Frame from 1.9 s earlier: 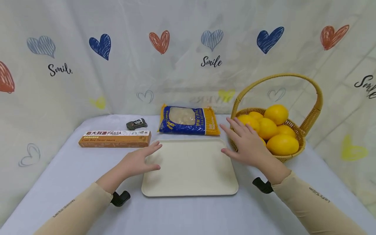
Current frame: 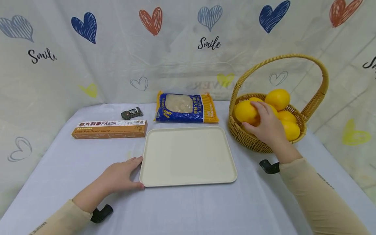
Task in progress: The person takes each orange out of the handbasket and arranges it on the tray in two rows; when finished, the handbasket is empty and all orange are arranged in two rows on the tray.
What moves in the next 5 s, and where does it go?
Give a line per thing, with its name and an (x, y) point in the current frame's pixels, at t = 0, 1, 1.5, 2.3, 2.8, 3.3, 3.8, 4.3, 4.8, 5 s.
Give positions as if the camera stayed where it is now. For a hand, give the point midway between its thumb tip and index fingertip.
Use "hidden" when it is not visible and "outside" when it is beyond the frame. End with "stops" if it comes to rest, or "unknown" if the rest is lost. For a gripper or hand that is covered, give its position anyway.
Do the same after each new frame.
orange: (246, 112) (234, 115) (222, 119) (199, 126) (173, 129) (159, 129) (154, 131) stops
right hand: (252, 113) (240, 118) (229, 119) (203, 127) (177, 127) (163, 129) (158, 131) stops

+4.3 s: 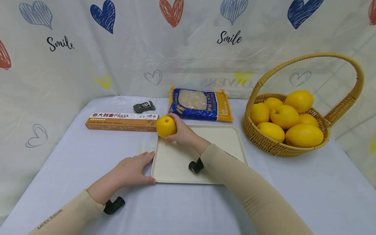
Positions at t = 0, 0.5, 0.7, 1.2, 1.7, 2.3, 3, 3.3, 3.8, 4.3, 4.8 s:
right hand: (171, 126) (170, 125) (170, 125) (170, 125) (184, 121) (241, 115) (290, 107) (291, 106) (287, 109) stops

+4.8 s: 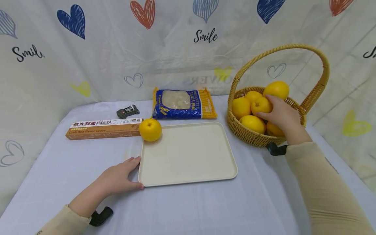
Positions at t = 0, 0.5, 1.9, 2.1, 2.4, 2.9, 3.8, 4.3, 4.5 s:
orange: (261, 106) (264, 102) (227, 114) (223, 114) (209, 116) (184, 122) (172, 127) stops
right hand: (265, 102) (269, 94) (233, 109) (227, 110) (212, 113) (186, 119) (174, 124) stops

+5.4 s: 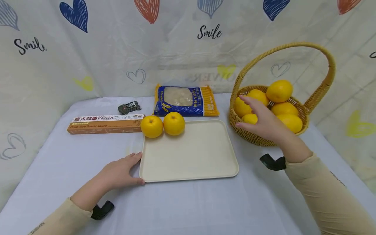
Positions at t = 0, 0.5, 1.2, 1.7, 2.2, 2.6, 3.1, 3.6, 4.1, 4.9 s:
orange: (289, 123) (289, 123) (284, 125) (283, 125) (284, 122) (284, 119) (275, 116) (272, 115) (271, 114) (276, 110)
right hand: (242, 111) (280, 115) (284, 122) (283, 122) (286, 120) (288, 116) (279, 112) (276, 112) (276, 109) (285, 101)

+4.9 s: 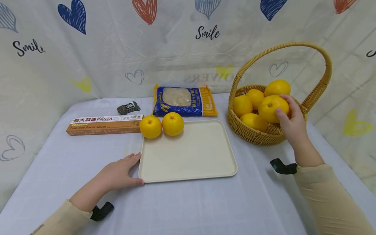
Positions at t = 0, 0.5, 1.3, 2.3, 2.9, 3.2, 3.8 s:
orange: (274, 109) (268, 111) (230, 113) (197, 122) stops
right hand: (283, 100) (272, 105) (234, 110) (200, 115) stops

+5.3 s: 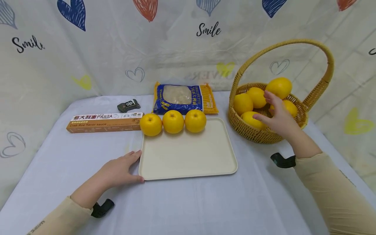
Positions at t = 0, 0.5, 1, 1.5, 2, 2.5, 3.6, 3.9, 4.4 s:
orange: (253, 120) (253, 120) (254, 120) (259, 116) (263, 110) (256, 108) (220, 119) (219, 121) (218, 122)
right hand: (262, 103) (261, 114) (260, 118) (265, 115) (271, 105) (263, 105) (228, 118) (226, 120) (226, 121)

